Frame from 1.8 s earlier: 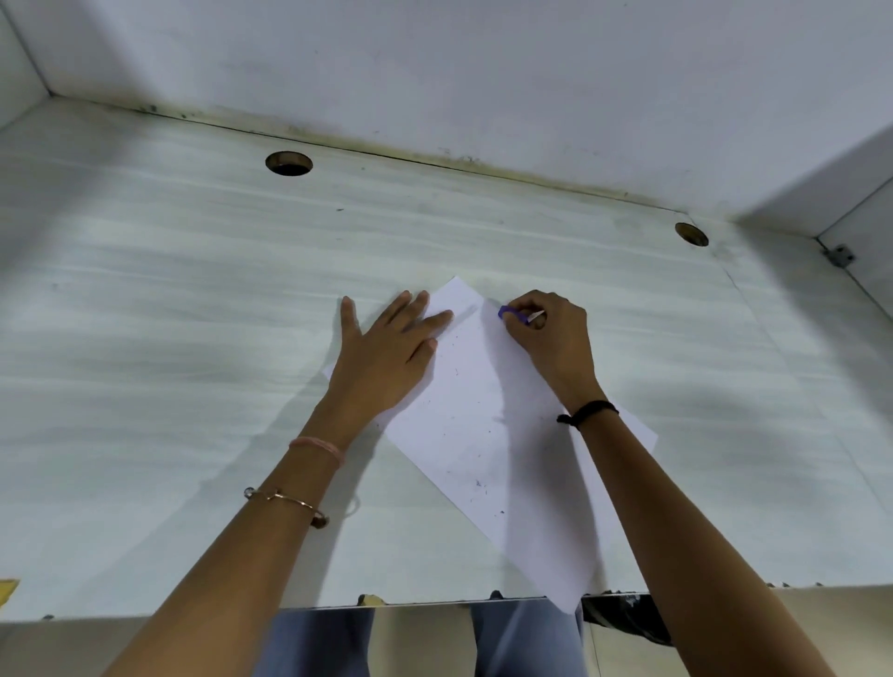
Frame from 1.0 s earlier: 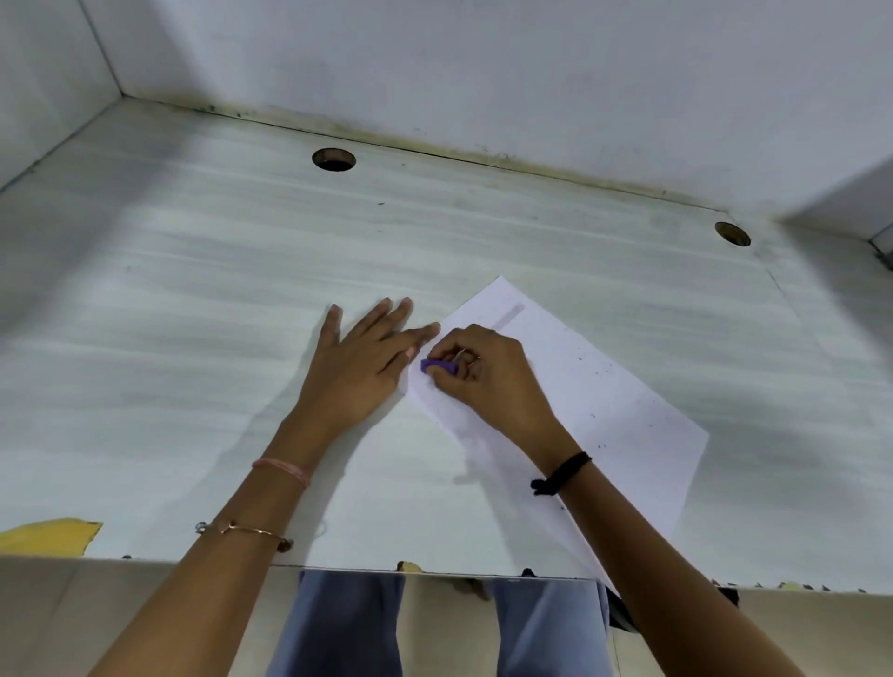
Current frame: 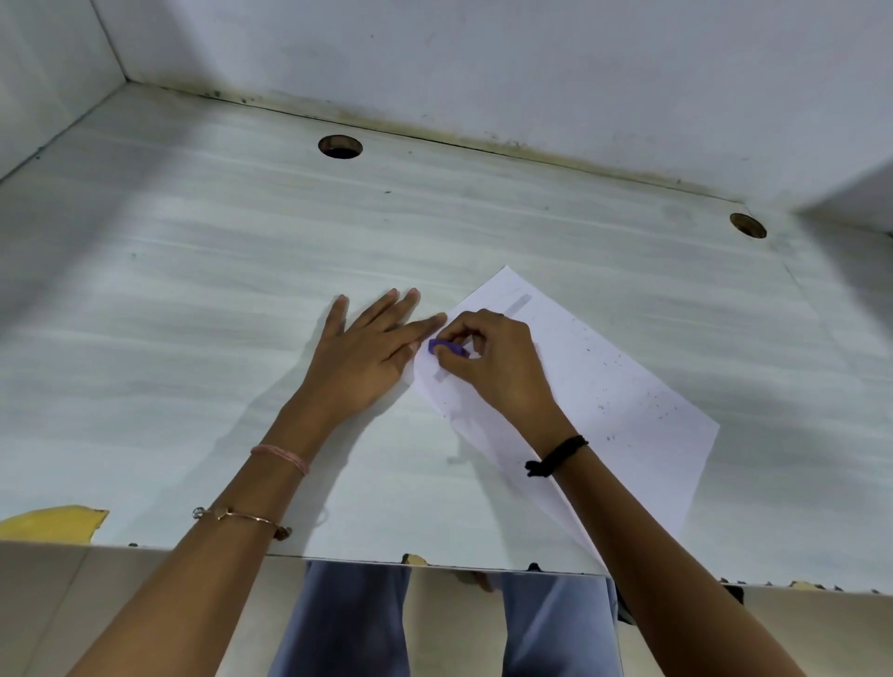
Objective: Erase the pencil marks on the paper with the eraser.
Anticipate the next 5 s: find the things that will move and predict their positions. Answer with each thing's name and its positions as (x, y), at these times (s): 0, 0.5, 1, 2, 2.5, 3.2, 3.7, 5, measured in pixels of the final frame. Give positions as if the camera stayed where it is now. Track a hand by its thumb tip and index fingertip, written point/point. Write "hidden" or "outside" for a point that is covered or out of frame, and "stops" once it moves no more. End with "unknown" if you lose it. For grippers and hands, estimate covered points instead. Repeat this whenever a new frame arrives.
white paper sheet: (582, 394) (582, 394) (582, 394) (582, 394) (582, 394) (542, 427) (544, 423) (550, 423)
purple eraser: (446, 348) (446, 351) (459, 339) (473, 324) (439, 358) (494, 315) (495, 315) (520, 298)
left hand: (414, 332)/(442, 308) (414, 334)/(442, 309) (408, 331)/(442, 307) (407, 333)/(442, 308) (414, 333)/(442, 310) (452, 339)/(463, 305) (476, 368)/(453, 293) (476, 366)/(452, 294)
right hand: (439, 353)/(437, 348) (439, 354)/(436, 352) (450, 345)/(450, 342) (466, 329)/(465, 325) (441, 360)/(434, 362) (489, 319)/(490, 317) (488, 319)/(487, 316) (514, 300)/(516, 298)

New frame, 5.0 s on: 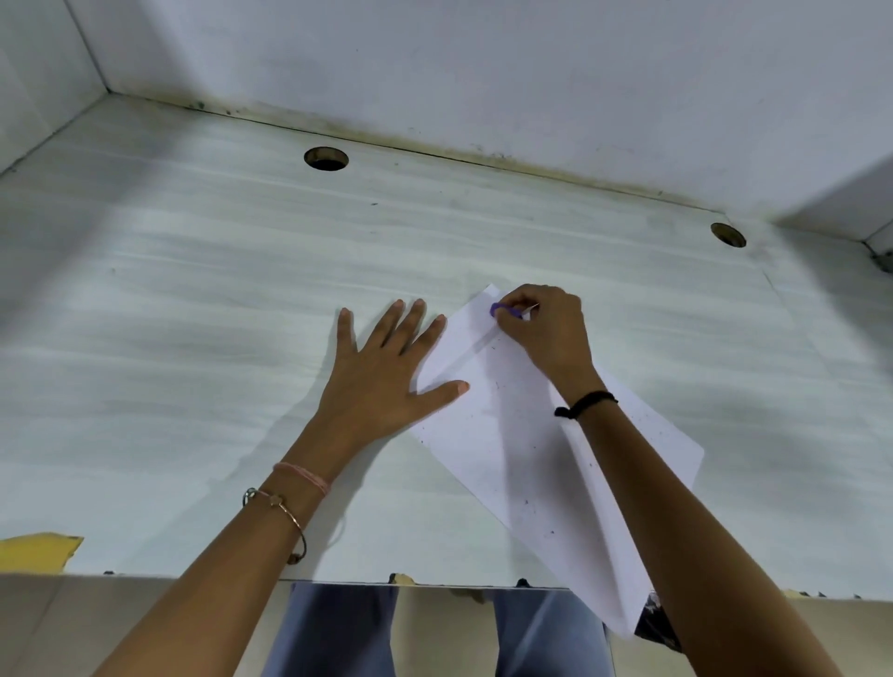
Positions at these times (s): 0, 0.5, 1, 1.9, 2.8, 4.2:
white paper sheet: (537, 436) (534, 435) (546, 434) (519, 453) stops
purple eraser: (507, 310) (486, 319) (525, 308) (484, 324) (507, 310) (505, 317)
left hand: (463, 379)/(439, 306) (464, 381)/(441, 307) (463, 372)/(441, 310) (501, 370)/(441, 294) stops
right hand: (501, 312)/(502, 309) (480, 322)/(482, 320) (520, 310)/(523, 311) (479, 329)/(480, 329) (506, 312)/(509, 315) (505, 319)/(506, 322)

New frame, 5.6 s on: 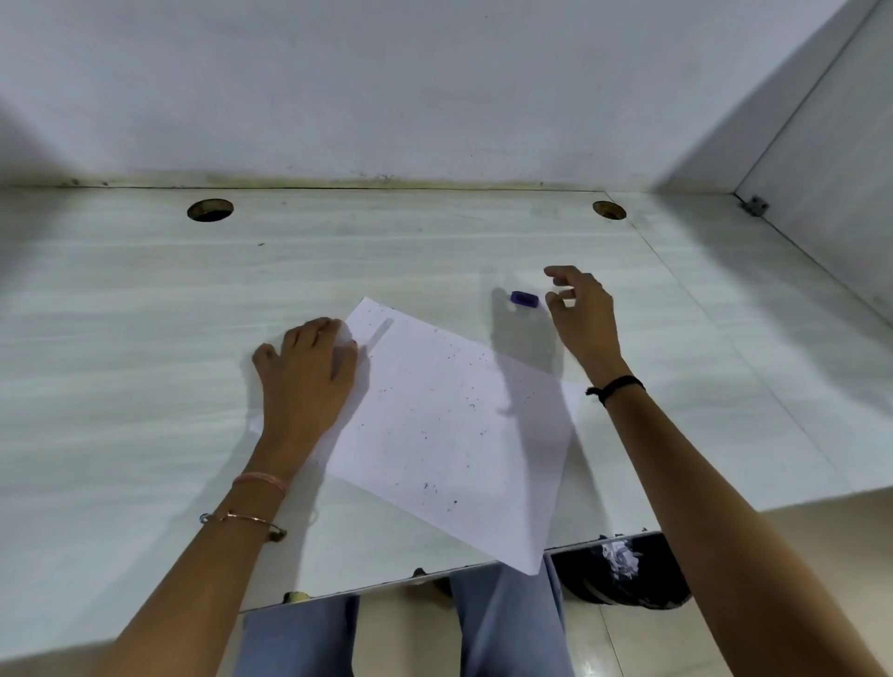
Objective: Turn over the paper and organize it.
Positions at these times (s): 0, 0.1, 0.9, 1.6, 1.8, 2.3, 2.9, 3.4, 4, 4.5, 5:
white paper sheet: (426, 416) (426, 413) (421, 391) (431, 318) (449, 285) (470, 260) (472, 258) (470, 248) (410, 293) (371, 314) (310, 337)
eraser debris: (444, 447) (444, 447) (446, 424) (444, 363) (455, 323) (482, 360) stops
left hand: (349, 345)/(337, 334) (332, 348)/(325, 343) (291, 398)/(301, 375) (299, 350)/(304, 325) (312, 337)/(314, 308) (371, 327)/(372, 289) (358, 319)/(367, 298) (359, 318)/(365, 299) (327, 314)/(280, 314) (314, 343)/(317, 262) (196, 343)/(206, 267)
right hand: (555, 294)/(548, 273) (563, 306)/(567, 291) (518, 397)/(558, 366) (541, 352)/(539, 337) (560, 336)/(558, 326) (570, 350)/(576, 319) (577, 340)/(591, 306) (582, 328)/(590, 303) (501, 361)/(512, 370) (466, 320)/(542, 262) (382, 338)/(404, 298)

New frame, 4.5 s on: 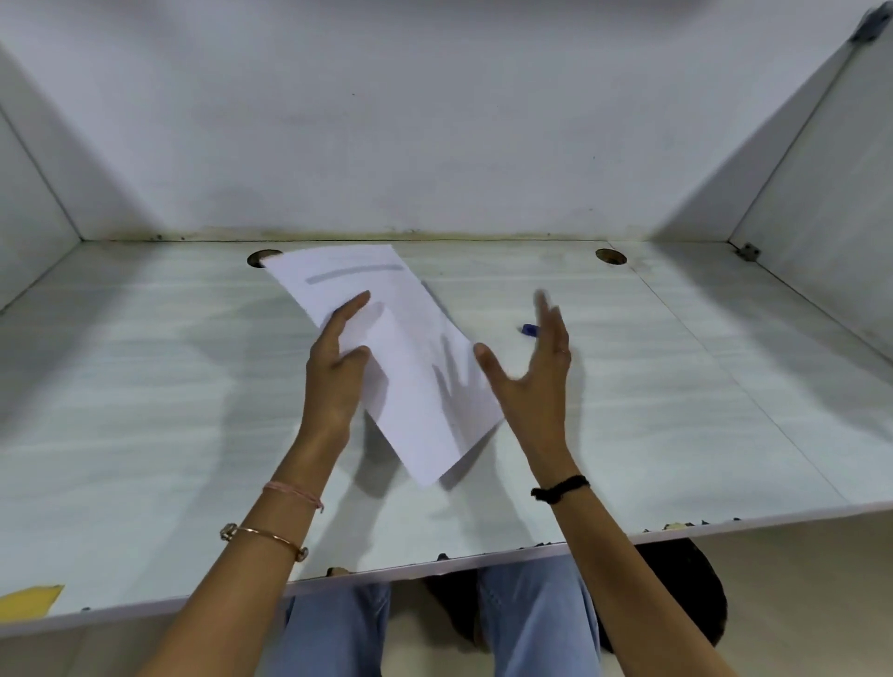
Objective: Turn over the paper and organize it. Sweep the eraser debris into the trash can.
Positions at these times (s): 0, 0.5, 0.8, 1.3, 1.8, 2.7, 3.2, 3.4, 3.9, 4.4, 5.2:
white paper sheet: (398, 349) (334, 371) (263, 422) (238, 395) (259, 408) stops
black-lined trash can: (681, 589) (681, 589) (681, 589) (681, 589) (681, 589) (681, 589) (681, 589) (681, 589) (661, 581) (656, 604) (622, 644)
left hand: (358, 359)/(365, 294) (270, 354)/(282, 297) (182, 392)/(194, 365) (266, 413)/(265, 390) (282, 409)/(275, 391) (671, 507)/(691, 513) (695, 612)/(710, 620) (668, 606)/(678, 612) (647, 621)/(657, 625) (646, 611)/(655, 617) (677, 621)/(701, 625)
right hand: (483, 340)/(545, 294) (414, 355)/(432, 324) (341, 407)/(333, 390) (306, 424)/(313, 395) (321, 418)/(312, 399) (719, 500)/(708, 491) (771, 635)/(767, 638) (719, 649)/(713, 653) (670, 634)/(663, 655) (693, 676)/outside outside

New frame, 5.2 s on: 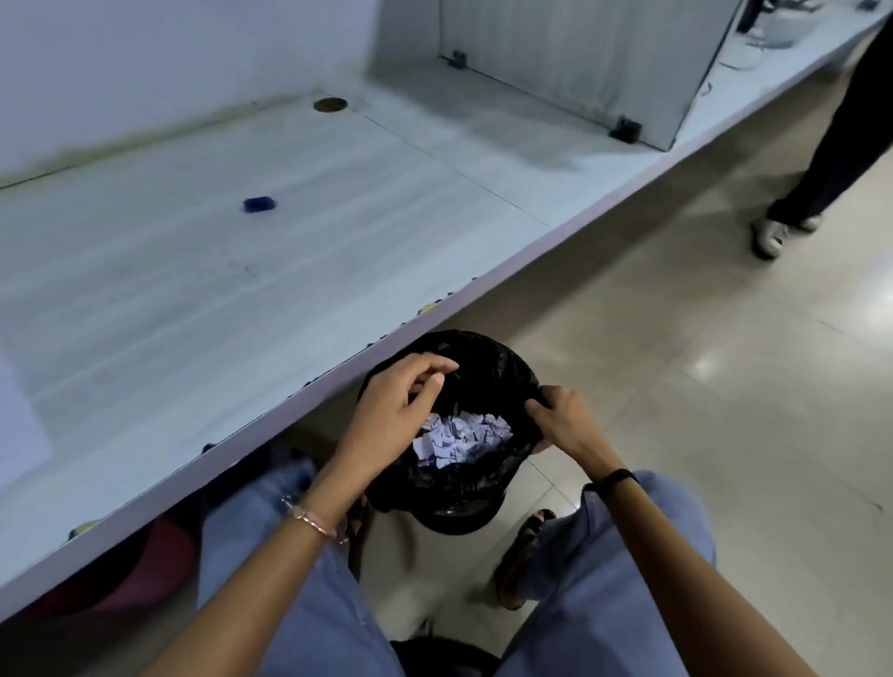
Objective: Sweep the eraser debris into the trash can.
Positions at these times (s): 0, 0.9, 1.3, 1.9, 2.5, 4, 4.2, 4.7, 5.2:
black-lined trash can: (453, 426) (389, 454) (381, 457) (370, 462) (367, 464) (372, 456) (373, 455) (371, 457) (377, 450)
eraser debris: (240, 268) (240, 268) (240, 268) (245, 281) (278, 289) (326, 299) (321, 318) hidden hidden
left hand: (442, 375)/(460, 367) (229, 334)/(253, 323) (138, 314)/(118, 306) (196, 297)/(157, 292) (204, 269)/(164, 255) (302, 288)/(298, 285) (308, 283)/(322, 257) (392, 334)/(383, 285) (287, 347)/(289, 326)
right hand: (534, 404)/(542, 418) (460, 380)/(479, 386) (447, 378)/(468, 383) (435, 375)/(456, 376) (428, 378)/(446, 381) (438, 376)/(456, 386) (439, 376)/(455, 385) (437, 380)/(458, 389) (447, 373)/(460, 383)

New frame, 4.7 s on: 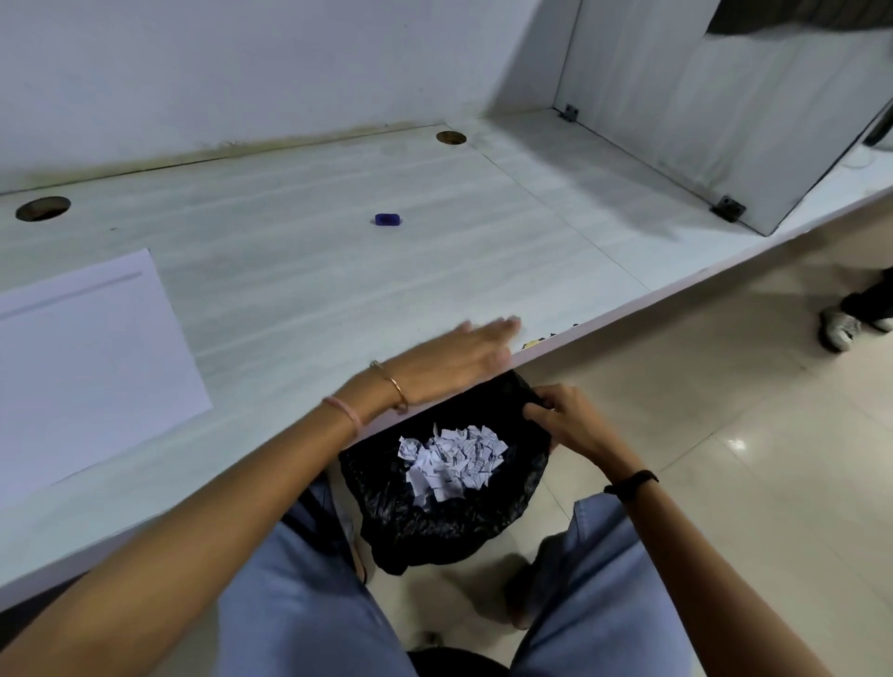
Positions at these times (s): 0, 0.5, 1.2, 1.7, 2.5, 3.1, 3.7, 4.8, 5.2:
left hand: (523, 367)/(504, 317) (416, 356)/(412, 336) (509, 394)/(520, 350) (325, 327)/(286, 308) (463, 388)/(456, 339) (497, 413)/(483, 355) (470, 373)/(458, 320) (411, 273)/(384, 234) (468, 257)/(457, 222)

